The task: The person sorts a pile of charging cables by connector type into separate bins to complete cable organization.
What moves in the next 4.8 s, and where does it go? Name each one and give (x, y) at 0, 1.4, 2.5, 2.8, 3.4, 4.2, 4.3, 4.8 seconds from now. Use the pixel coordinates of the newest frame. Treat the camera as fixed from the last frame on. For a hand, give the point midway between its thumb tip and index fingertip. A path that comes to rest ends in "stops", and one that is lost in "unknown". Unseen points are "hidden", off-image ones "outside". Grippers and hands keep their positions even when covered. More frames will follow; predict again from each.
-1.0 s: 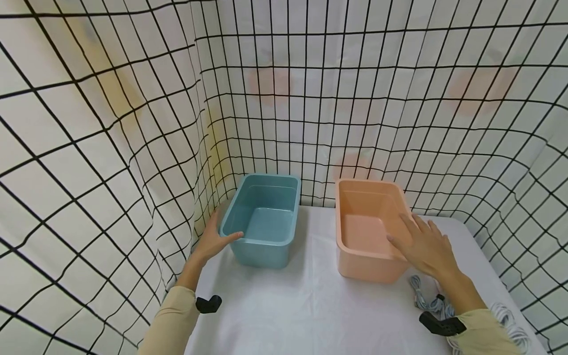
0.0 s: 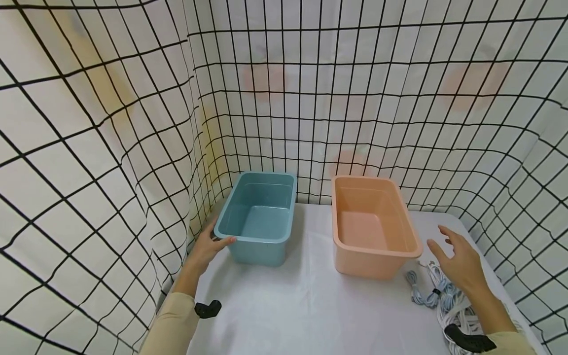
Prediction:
light blue coiled cable with black strap: (437, 293) (436, 293) (444, 277) (456, 260) (426, 215) (381, 190) (376, 189) (349, 183)
right hand: (437, 233) (440, 280) (458, 273) (477, 257) (445, 216) (397, 188) (394, 187) (364, 181)

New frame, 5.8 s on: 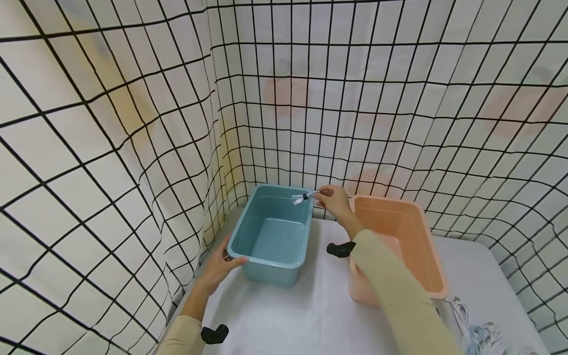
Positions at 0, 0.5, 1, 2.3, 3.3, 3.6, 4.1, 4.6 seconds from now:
light blue coiled cable with black strap: (304, 197) (286, 227) stops
right hand: (319, 192) (315, 189) (323, 194) (364, 199) (405, 222) (421, 230) (449, 251) (470, 280)

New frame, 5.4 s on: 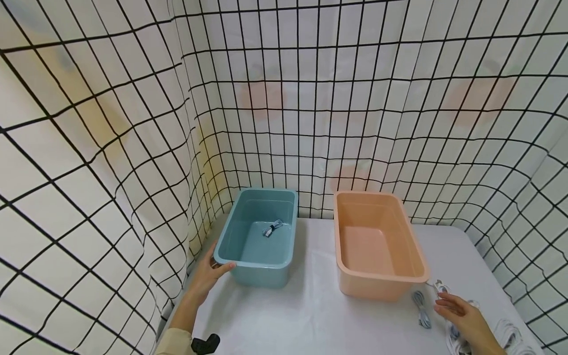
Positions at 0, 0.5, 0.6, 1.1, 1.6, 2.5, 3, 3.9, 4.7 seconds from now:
light blue coiled cable: (422, 310) (422, 310) (422, 307) (419, 306) (429, 299) (457, 280) (451, 253) (395, 220) (342, 202)
right hand: (439, 297) (431, 307) (427, 310) (429, 315) (440, 301) (467, 279) (460, 254) (407, 219) (352, 201)

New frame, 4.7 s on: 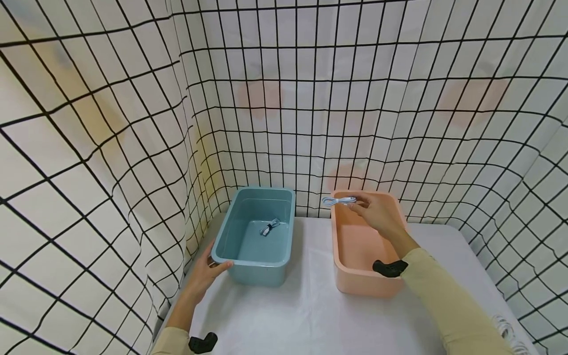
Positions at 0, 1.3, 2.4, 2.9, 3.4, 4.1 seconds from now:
light blue coiled cable: (340, 201) (268, 198) (268, 238) stops
right hand: (350, 200) (277, 183) (291, 193) (306, 192) (321, 194) (343, 204)

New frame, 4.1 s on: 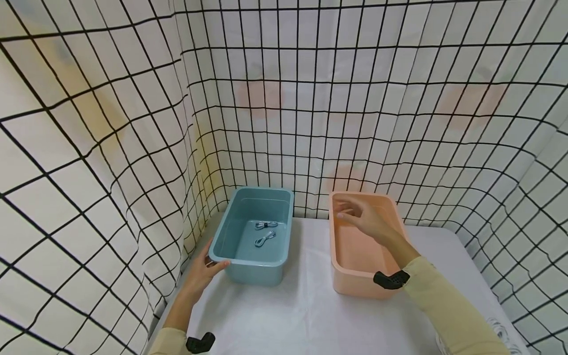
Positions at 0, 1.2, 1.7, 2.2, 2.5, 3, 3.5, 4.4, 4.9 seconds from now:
right hand: (340, 206) (369, 216) (383, 222) (408, 233) (421, 243) (440, 267) (448, 287) (451, 305) (451, 302)

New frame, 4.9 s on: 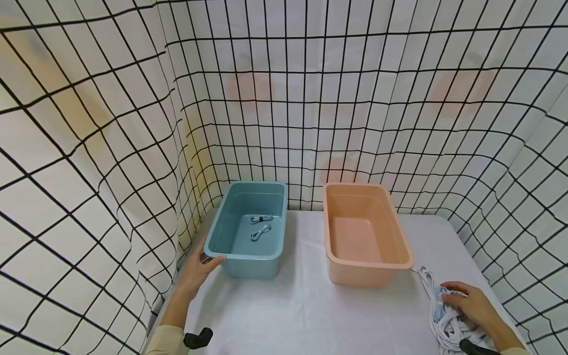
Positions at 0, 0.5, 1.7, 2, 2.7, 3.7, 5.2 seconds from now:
light blue coiled cable: (439, 304) (440, 298) (427, 240) (417, 234) (389, 220) (333, 206) (299, 203)
right hand: (443, 287) (447, 280) (436, 226) (425, 219) (396, 205) (340, 193) (305, 192)

